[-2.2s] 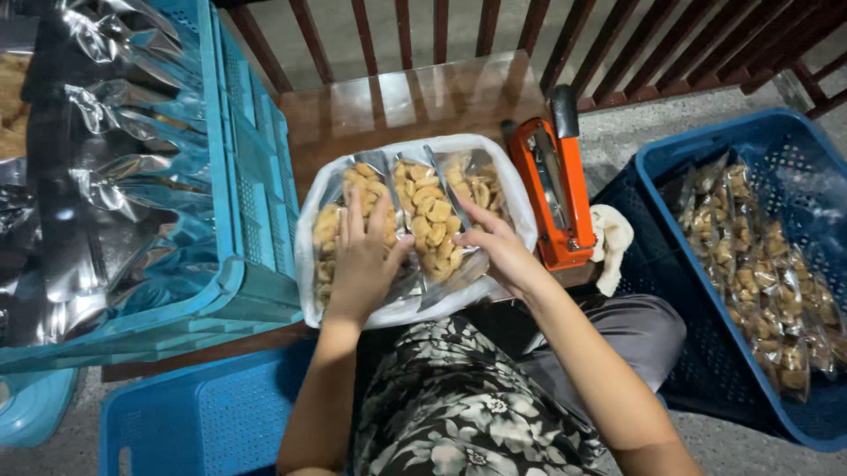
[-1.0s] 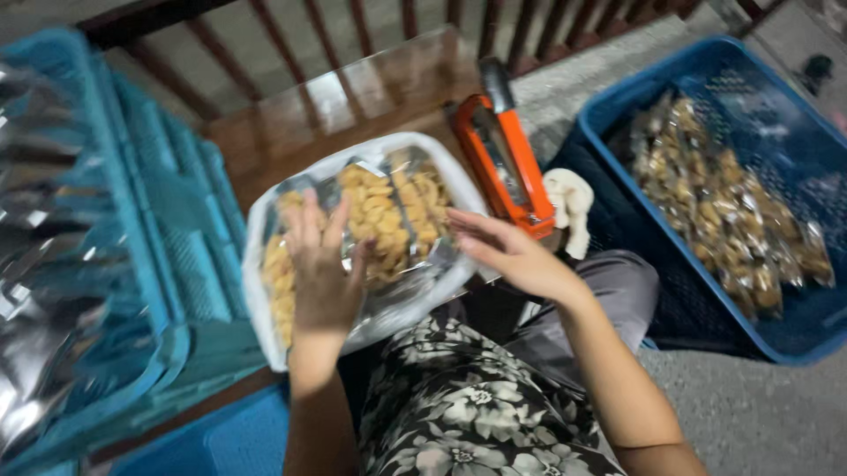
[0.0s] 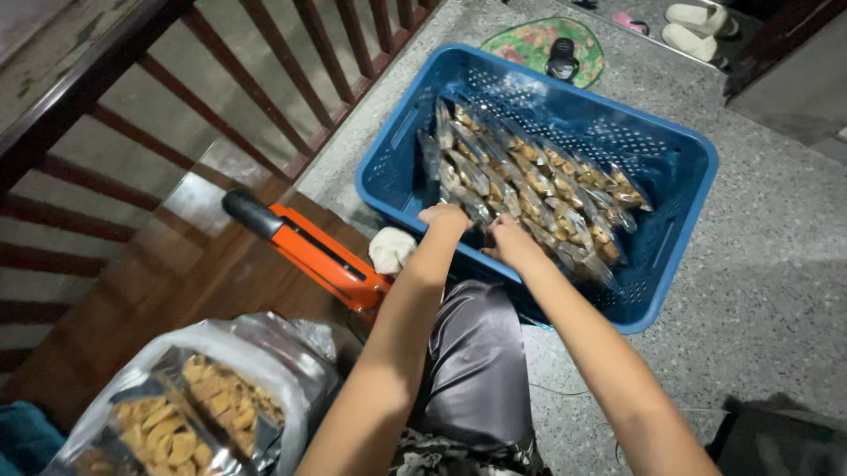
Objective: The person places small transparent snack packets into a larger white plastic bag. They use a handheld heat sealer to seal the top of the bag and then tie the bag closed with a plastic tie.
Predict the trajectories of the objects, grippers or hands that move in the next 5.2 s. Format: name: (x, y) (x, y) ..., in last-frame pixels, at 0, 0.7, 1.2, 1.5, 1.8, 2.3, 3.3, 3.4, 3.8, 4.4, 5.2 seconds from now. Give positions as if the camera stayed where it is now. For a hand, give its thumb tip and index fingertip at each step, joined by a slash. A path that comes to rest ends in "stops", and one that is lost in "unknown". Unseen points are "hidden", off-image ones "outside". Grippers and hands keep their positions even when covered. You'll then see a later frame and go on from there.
transparent snack packet: hidden (485, 222) (484, 180) (344, 282) (239, 384) (220, 403) (191, 406) stops
transparent snack packet: hidden hidden hidden hidden hidden hidden hidden hidden hidden (500, 240) (426, 211)
left hand: (469, 222)/(449, 214) (468, 205)/(454, 203) (475, 216)/(468, 218) (358, 405)/(353, 372) (200, 453)/(173, 432) (189, 471)/(159, 457) (498, 236)/(494, 230) (504, 240)/(505, 232) (521, 280)/(510, 271) (484, 208)/(454, 207) (429, 299)/(451, 278)
right hand: (485, 255)/(489, 244) (490, 238)/(505, 235) (516, 178)/(491, 178) (394, 308)/(383, 229) (271, 431)/(258, 338) (247, 421)/(238, 368) (537, 259)/(547, 245) (534, 266)/(537, 248) (525, 257)/(538, 241) (521, 254)/(523, 247) (531, 196)/(453, 209)

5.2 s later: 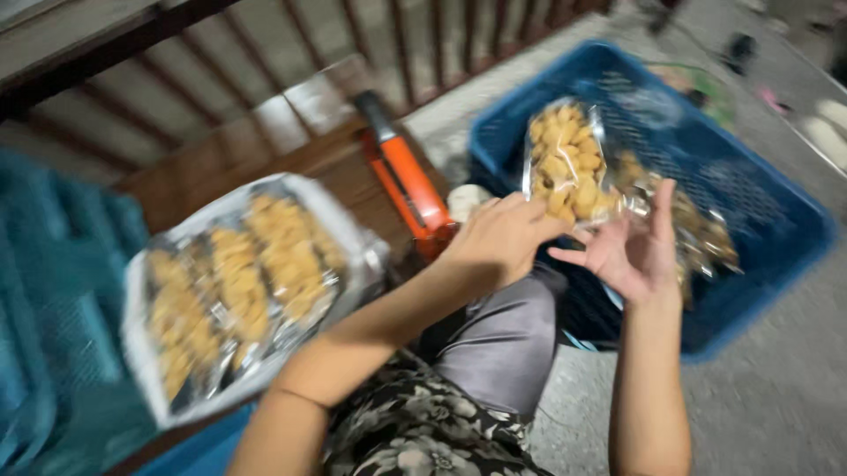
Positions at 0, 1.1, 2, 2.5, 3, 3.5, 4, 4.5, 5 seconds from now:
large white plastic bag: (249, 297) (293, 285) (287, 280) (267, 299) (257, 291) stops
transparent snack packet: (566, 164) (328, 240) (313, 241) (342, 247) (319, 246) (326, 259) (297, 246) stops
transparent snack packet: hidden hidden hidden hidden hidden hidden hidden (581, 241) (571, 186)
left hand: (532, 242)/(561, 231) (292, 183)/(296, 175) (316, 170)/(324, 168) (279, 198)/(291, 175) (325, 271)/(320, 235) (324, 247)/(321, 223) (558, 262)/(559, 264) (590, 219)/(566, 224) (554, 259)/(562, 248)
right hand: (670, 184)/(579, 177) (347, 286)/(347, 231) (327, 275)/(315, 228) (350, 250)/(352, 227) (352, 254)/(343, 224) (469, 249)/(468, 218) (598, 282)/(610, 279) (588, 242)/(596, 239) (655, 244)/(590, 217)

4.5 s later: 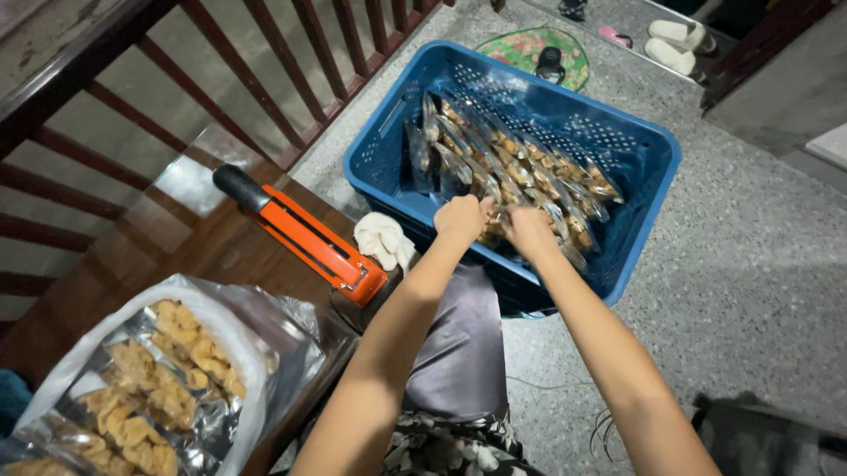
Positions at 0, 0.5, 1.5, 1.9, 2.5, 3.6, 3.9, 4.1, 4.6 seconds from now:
large white plastic bag: (165, 383) (165, 383) (211, 380) (216, 359) (135, 428) (187, 392) (183, 397) (178, 398) (188, 391)
transparent snack packet: (199, 344) (199, 344) (199, 344) (199, 344) (199, 344) (180, 366) (203, 342) (204, 345) (135, 403)
transparent snack packet: (495, 225) (435, 201) outside outside outside outside stops
left hand: (494, 202)/(476, 213) (445, 276)/(450, 263) outside outside outside (191, 414)/(203, 351) (255, 334)/(252, 331) (264, 351)/(266, 342) (209, 374)/(226, 342)
right hand: (503, 223)/(509, 217) (530, 232)/(468, 222) outside outside outside (177, 274)/(184, 274) (173, 281)/(179, 272) (174, 269)/(183, 262) (177, 256)/(181, 260)

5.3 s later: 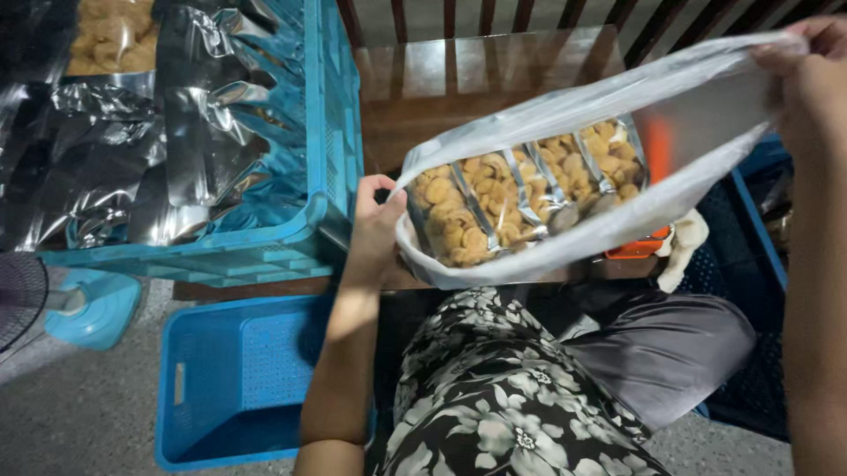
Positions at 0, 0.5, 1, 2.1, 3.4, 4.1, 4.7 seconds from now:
large white plastic bag: (556, 185) (565, 204) (573, 206) (558, 204) (541, 191) (455, 187) (515, 179)
left hand: (402, 193)/(392, 183) (415, 206)/(409, 204) (529, 209)/(526, 170) (541, 200)/(562, 166) (636, 283)/(623, 218) (527, 255)/(547, 227) (612, 191)/(624, 120)
right hand: (760, 55)/(781, 39) (438, 248)/(433, 199) (560, 240)/(567, 220) (743, 130)/(726, 126) (608, 253)/(628, 231) (581, 231)/(576, 229) (707, 198)/(692, 170)

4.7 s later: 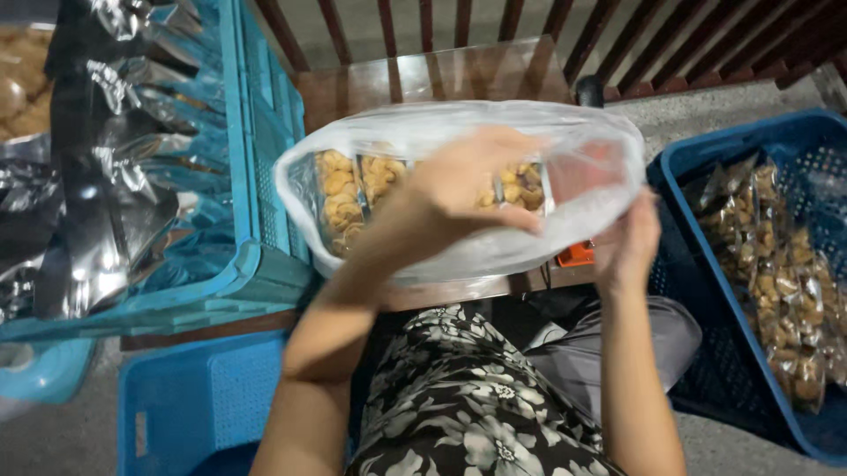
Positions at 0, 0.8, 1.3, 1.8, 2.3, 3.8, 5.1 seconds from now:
large white plastic bag: (457, 198) (490, 186) (479, 195) (472, 151) (489, 157) (470, 186) (383, 222)
left hand: (525, 218)/(528, 147) (331, 215)/(326, 216) (313, 192)/(319, 184) (96, 231)/outside (404, 155)/(366, 82) (399, 161)/(399, 132) (312, 273)/(307, 266)
right hand: (636, 205)/(621, 178) (670, 78)/(671, 73) (619, 115)/(614, 97) (695, 176)/(712, 122) (543, 116)/(534, 97) (506, 181)/(529, 113) (444, 122)/(439, 105)

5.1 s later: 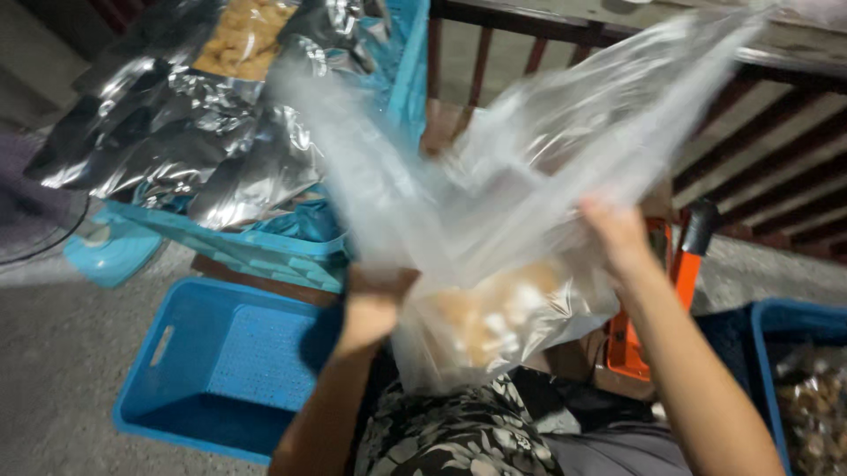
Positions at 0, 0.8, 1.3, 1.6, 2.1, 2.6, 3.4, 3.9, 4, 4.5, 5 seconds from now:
large white plastic bag: (496, 258) (514, 259) (499, 287) (520, 276) (510, 273) (508, 285) (504, 287) (488, 284) (491, 286) (500, 293) (509, 290)
left hand: (415, 273)/(413, 265) (427, 238)/(433, 205) (462, 351)/(439, 293) (479, 319)/(462, 290) (442, 288)/(449, 263) (462, 283)/(456, 248) (485, 291)/(462, 237) (357, 335)/(301, 184) (419, 325)/(388, 221) (466, 247)/(476, 244) (453, 254)/(455, 264)
right hand: (595, 197)/(593, 179) (581, 195)/(575, 177) (603, 205)/(581, 193) (588, 219)/(565, 212) (603, 196)/(581, 197) (623, 186)/(551, 190) (585, 196)/(592, 232) (567, 224)/(546, 215) (539, 234)/(548, 215) (538, 193)/(537, 226) (604, 227)/(593, 221)

